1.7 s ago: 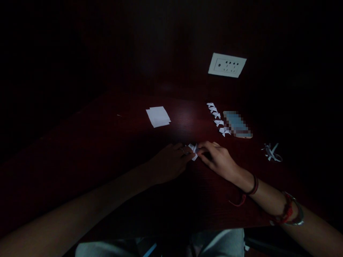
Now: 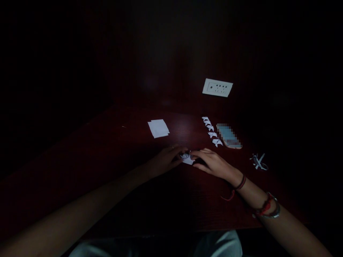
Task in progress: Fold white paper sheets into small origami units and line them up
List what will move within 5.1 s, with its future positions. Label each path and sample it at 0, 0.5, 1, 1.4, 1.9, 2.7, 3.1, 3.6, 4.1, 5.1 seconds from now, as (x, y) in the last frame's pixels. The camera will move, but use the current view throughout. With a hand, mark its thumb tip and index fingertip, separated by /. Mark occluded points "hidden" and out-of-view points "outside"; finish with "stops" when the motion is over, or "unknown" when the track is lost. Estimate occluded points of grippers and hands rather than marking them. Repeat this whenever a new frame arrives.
small white origami unit: (187, 158) (190, 157) (191, 162) (190, 161) (190, 158) (189, 157) (190, 158) (191, 159) (194, 163) (191, 161)
left hand: (183, 160)/(189, 151) (184, 158)/(188, 151) (184, 168)/(191, 163) (182, 169)/(190, 164) (180, 172)/(191, 166) (178, 174)/(191, 167) (178, 174)/(192, 169) (180, 176)/(193, 168) (174, 170)/(190, 166) (177, 173)/(191, 167)
right hand: (195, 166)/(190, 155) (194, 156)/(196, 146) (196, 169)/(188, 157) (195, 166)/(187, 156) (195, 162)/(189, 150) (193, 161)/(189, 151) (193, 161)/(190, 152) (196, 165)/(192, 156) (200, 167)/(194, 161) (197, 171)/(189, 169)

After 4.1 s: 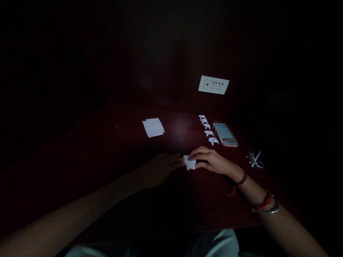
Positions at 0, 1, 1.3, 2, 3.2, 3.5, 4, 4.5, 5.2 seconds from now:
right hand: (196, 167)/(190, 161) (193, 171)/(185, 168) (191, 170)/(184, 165) (189, 163)/(187, 156) (187, 158)/(182, 145) (188, 158)/(180, 147) (190, 161)/(185, 159) (198, 163)/(191, 157) (194, 166)/(190, 149)

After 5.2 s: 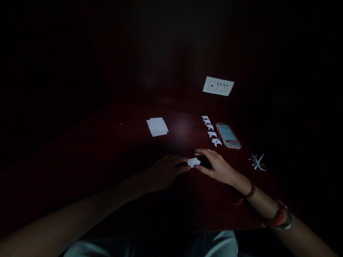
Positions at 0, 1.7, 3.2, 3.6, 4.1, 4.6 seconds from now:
small white origami unit: (194, 162) (218, 150) (221, 152) stops
white paper sheet: (158, 127) (158, 127) (161, 127) (185, 156) (181, 157) (185, 160)
white paper sheet: (156, 128) (156, 128) (150, 132) (153, 135) (153, 130) (148, 133)
left hand: (176, 173)/(191, 169) (188, 150)/(192, 149) (145, 136)/(150, 129) (154, 143)/(155, 135) (147, 135)/(150, 130) (166, 154)/(168, 140)
right hand: (197, 167)/(194, 151) (225, 153)/(216, 139) (169, 128)/(165, 124) (196, 145)/(194, 135) (176, 143)/(173, 134) (187, 155)/(186, 140)

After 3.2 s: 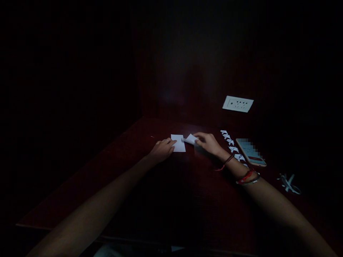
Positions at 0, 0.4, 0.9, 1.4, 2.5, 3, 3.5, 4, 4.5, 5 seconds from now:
white paper sheet: (190, 140) (212, 168) (208, 170) (211, 172) (218, 177) (219, 175) (222, 181) (219, 176) (220, 180) (220, 180)
left hand: (175, 147)/(178, 140) (182, 154)/(182, 146) (177, 146)/(179, 142) (196, 165)/(196, 151) (206, 182)/(207, 175) (206, 183)/(210, 175) (204, 182)/(208, 174) (206, 187)/(211, 178) (202, 183)/(207, 177) (200, 183)/(207, 176)
right hand: (197, 141)/(192, 137) (222, 158)/(219, 148) (202, 155)/(199, 146) (212, 168)/(210, 153) (213, 178)/(209, 154) (214, 166)/(213, 151) (221, 170)/(215, 159) (220, 171)/(215, 159) (222, 180)/(213, 178) (222, 178)/(216, 181)

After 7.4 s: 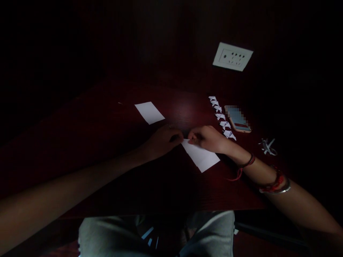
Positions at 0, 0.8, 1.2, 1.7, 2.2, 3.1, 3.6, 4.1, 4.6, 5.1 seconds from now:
white paper sheet: (202, 154) (205, 157) (204, 154) (204, 146) (191, 144) stops
left hand: (183, 140)/(184, 141) (183, 134)/(180, 136) (185, 140)/(186, 138) (187, 149)/(191, 144) (183, 152)/(189, 146) (182, 152)/(188, 144) (183, 152)/(189, 144) stops
right hand: (191, 141)/(189, 142) (200, 143)/(200, 145) (203, 142)/(204, 140) (202, 143)/(200, 129) (203, 140)/(197, 137) (204, 148)/(195, 149) (204, 148)/(195, 150) (209, 146)/(204, 152) (215, 145)/(206, 145) (214, 151)/(201, 148)

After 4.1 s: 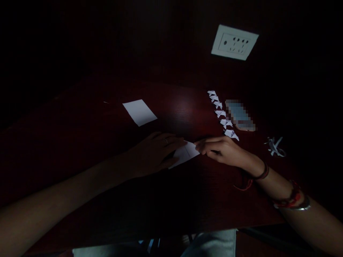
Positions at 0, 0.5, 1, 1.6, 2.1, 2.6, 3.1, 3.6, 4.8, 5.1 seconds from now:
white paper sheet: (186, 152) (188, 152) (186, 152) (184, 153) (177, 157) (175, 150) (177, 149) (178, 149) (179, 152) (179, 156)
left hand: (177, 159)/(186, 145) (177, 159)/(187, 147) (176, 158)/(186, 146) (177, 158)/(183, 139) (177, 140)/(179, 143) (170, 134)/(172, 138) (172, 132)/(173, 137) (179, 141)/(179, 140) (180, 140)/(179, 142) (181, 143)/(185, 145)
right hand: (208, 151)/(202, 158) (215, 150)/(205, 150) (214, 156)/(199, 154) (191, 148)/(189, 143) (189, 150)/(190, 151) (199, 146)/(202, 150) (194, 145)/(189, 141) (190, 147)/(189, 143) (195, 141)/(189, 144) (196, 143)/(192, 148)

